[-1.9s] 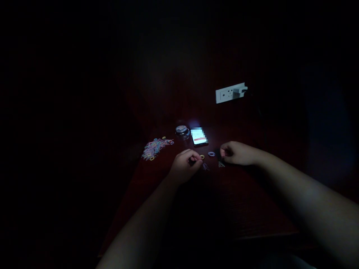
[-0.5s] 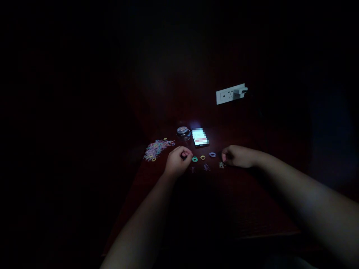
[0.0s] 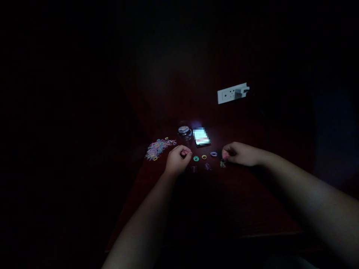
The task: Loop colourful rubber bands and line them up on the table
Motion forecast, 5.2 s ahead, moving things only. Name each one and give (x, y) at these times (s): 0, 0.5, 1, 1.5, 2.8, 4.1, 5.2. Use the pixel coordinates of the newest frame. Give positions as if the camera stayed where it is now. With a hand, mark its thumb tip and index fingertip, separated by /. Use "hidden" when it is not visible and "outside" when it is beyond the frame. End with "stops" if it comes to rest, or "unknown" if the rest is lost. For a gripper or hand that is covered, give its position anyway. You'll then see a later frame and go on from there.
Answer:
purple rubber band: hidden hidden hidden hidden (197, 152) (207, 159) (205, 155)
left hand: (190, 153)/(190, 153) (180, 153)/(180, 153) (178, 151)/(177, 148) (178, 149)/(177, 147) (194, 152)/(196, 152) (208, 164)/(208, 159) (208, 158)/(204, 159)
right hand: (227, 162)/(226, 161) (224, 159)/(223, 160) (223, 160)/(222, 160) (219, 154)/(218, 156) (213, 151)/(212, 150) (206, 160)/(211, 159) (209, 157)/(209, 159)

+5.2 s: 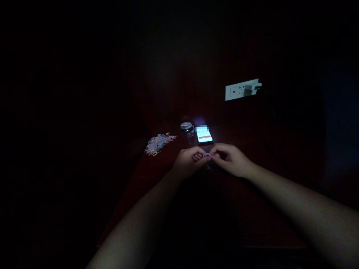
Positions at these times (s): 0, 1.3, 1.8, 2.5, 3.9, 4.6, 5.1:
purple rubber band: (208, 155) (211, 156) (210, 156) (210, 154) (217, 151) stops
left hand: (210, 158)/(206, 158) (211, 161)/(211, 156) (209, 161)/(210, 157) (208, 158)/(207, 155) (206, 156)/(205, 155) (183, 148)/(179, 146) (183, 150)/(173, 147)
right hand: (211, 157)/(211, 159) (209, 157)/(215, 160) (210, 157)/(212, 160) (213, 152)/(214, 155) (219, 149)/(219, 151) (221, 150)/(217, 152) (217, 152)/(215, 156)

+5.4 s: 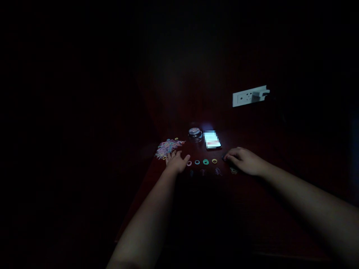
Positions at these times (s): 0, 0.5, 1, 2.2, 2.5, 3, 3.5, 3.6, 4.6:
light blue rubber band: hidden hidden hidden hidden hidden (170, 149) (169, 149) (169, 149) (204, 151)
left hand: (189, 154)/(181, 151) (181, 154)/(171, 151) (172, 153)/(171, 147) (174, 155)/(174, 153) (173, 155)/(174, 154) (171, 151)/(171, 151) (170, 152)/(171, 151) (171, 152)/(171, 151) (201, 154)/(201, 153)

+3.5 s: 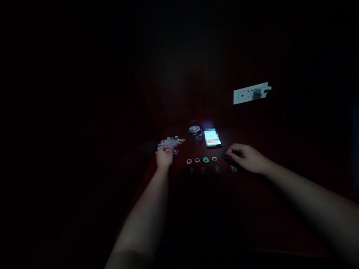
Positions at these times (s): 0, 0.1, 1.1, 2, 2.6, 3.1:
light blue rubber band: (169, 148) (169, 148) (205, 149) (217, 157) stops
left hand: (170, 150)/(171, 149) (171, 150)/(171, 149) (201, 152)/(202, 151) (213, 159)/(214, 158) stops
right hand: (227, 154)/(226, 158) (227, 154)/(226, 158) (221, 159)/(220, 154) (221, 157)/(220, 158) (222, 156)/(221, 159) (222, 158)/(223, 161)

